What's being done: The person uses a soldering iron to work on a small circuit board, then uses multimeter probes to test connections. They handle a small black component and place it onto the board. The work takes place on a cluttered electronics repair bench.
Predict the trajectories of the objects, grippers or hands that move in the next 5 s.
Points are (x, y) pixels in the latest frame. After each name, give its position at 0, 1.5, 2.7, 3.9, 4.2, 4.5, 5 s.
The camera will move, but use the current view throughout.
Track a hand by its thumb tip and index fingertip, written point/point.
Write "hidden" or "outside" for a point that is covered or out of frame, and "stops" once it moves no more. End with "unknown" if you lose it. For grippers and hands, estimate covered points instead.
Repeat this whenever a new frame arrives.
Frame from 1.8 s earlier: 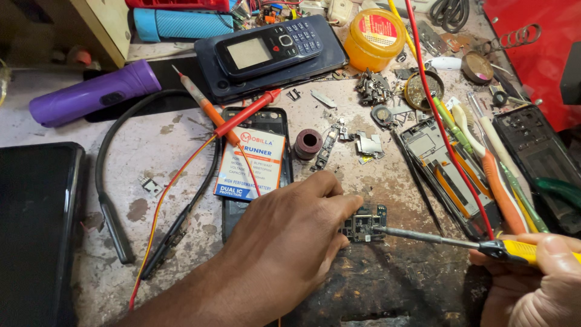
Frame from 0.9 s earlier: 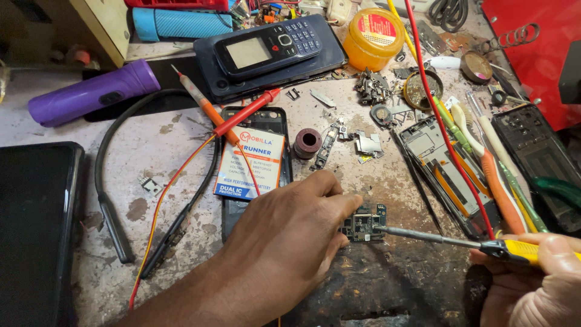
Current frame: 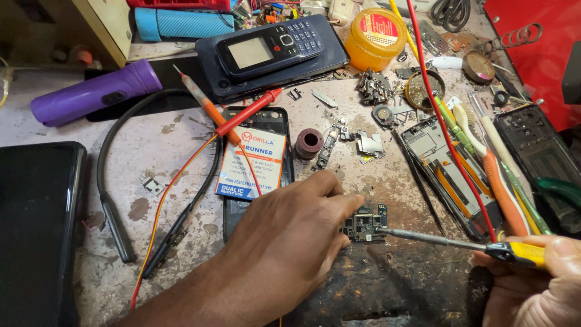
left hand: (342, 237)/(360, 203) (343, 240)/(360, 203) (346, 242)/(360, 204) (345, 242)/(361, 203) (345, 242)/(360, 204) (345, 241)/(359, 203) (351, 246)/(357, 205)
right hand: (557, 252)/(519, 250) (552, 252)/(517, 250) (550, 251)/(535, 249) (564, 262)/(535, 256) (559, 253)/(529, 252) (555, 250)/(530, 245) (560, 256)/(525, 255)

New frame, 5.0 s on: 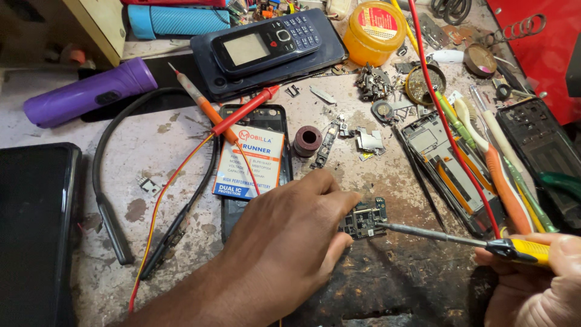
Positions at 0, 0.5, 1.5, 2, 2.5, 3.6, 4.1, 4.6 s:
right hand: (562, 252)/(526, 252) (564, 256)/(529, 253) (556, 253)/(524, 251) (556, 259)/(527, 258) (555, 257)/(527, 257) (556, 254)/(523, 254) (560, 265)/(532, 264) (561, 261)/(528, 261)

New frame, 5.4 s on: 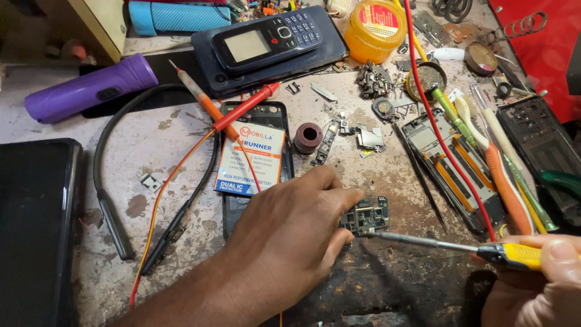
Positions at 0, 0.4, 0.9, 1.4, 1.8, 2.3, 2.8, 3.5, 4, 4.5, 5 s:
yellow soldering iron: (504, 254) (509, 249) (506, 248) (510, 256) (513, 258) (511, 256) (508, 258) (509, 261) (509, 261) (515, 262) (518, 263)
right hand: (558, 258)/(521, 255) (559, 254)/(521, 252) (557, 253)/(523, 251) (557, 264)/(530, 263) (560, 265)/(532, 264) (561, 267)/(533, 265) (554, 270)/(529, 267) (556, 268)/(534, 264) (557, 270)/(534, 262) (558, 270)/(533, 259) (560, 270)/(535, 255)

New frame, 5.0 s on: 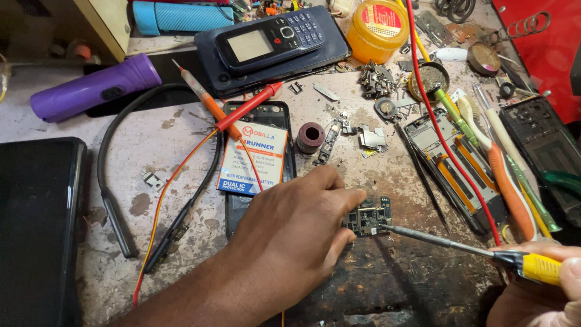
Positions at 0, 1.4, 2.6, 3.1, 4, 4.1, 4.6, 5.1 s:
yellow soldering iron: (520, 263) (516, 257) (540, 261) (515, 269) (530, 287) (525, 298) (504, 312) (501, 311)
left hand: (350, 242)/(360, 199) (350, 239)/(362, 198) (351, 241)/(359, 198) (339, 251)/(359, 202) (345, 249)/(351, 200) stops
right hand: (563, 270)/(538, 255) (560, 275)/(534, 251) (561, 279)/(531, 249) (553, 281)/(524, 250) (563, 295)/(521, 267) (563, 298)/(519, 275) (559, 313)/(515, 300) (558, 308)/(517, 294)

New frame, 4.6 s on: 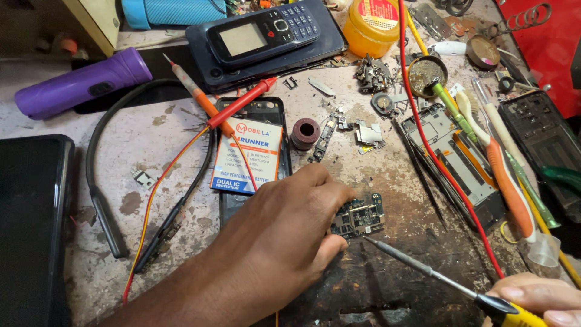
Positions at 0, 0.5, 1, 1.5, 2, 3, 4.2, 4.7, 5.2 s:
yellow soldering iron: (501, 310) (498, 308) (493, 317) (494, 316) (501, 316) (502, 313) (497, 312) (508, 322) outside
small circuit board: (358, 216) (358, 217) (357, 216) (357, 216) (357, 217) (359, 217) (363, 220) (366, 224) (369, 223)
left hand: (344, 247)/(348, 201) (342, 246)/(346, 202) (344, 247)/(343, 206) (344, 248)/(347, 201) (345, 248)/(344, 204) (344, 249)/(343, 206) (353, 251)/(355, 207) (355, 255)/(356, 209) (359, 250)/(360, 205)
right hand: (556, 311)/(512, 298) (555, 305)/(514, 292) (508, 320)/(496, 291) (541, 323)/(504, 295) (560, 326)/(515, 295) (561, 323)/(518, 291) outside/(556, 313) outside/(534, 307) outside/(538, 313)

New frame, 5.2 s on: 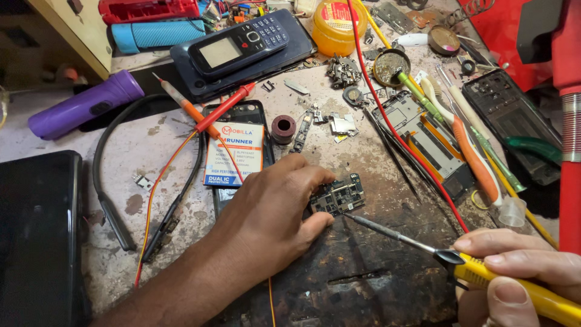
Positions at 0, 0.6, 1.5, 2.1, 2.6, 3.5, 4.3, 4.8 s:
yellow soldering iron: (463, 265) (459, 267) (496, 262) outside outside outside stops
small circuit board: (338, 196) (337, 197) (337, 203) (338, 202) (340, 191) (371, 196) (351, 200) (346, 197)
left hand: (330, 221)/(329, 182) (329, 222)/(327, 184) (329, 227)/(328, 187) (330, 227)/(332, 182) (331, 212)/(331, 158) (353, 211)/(358, 175) (332, 195)/(330, 160) (116, 11)/outside
right hand: (502, 269)/(496, 260) (494, 267)/(495, 261) (534, 264)/(516, 257) outside (499, 9)/outside (398, 202)/(389, 174) (370, 221)/(366, 171) (347, 146)/(346, 125)

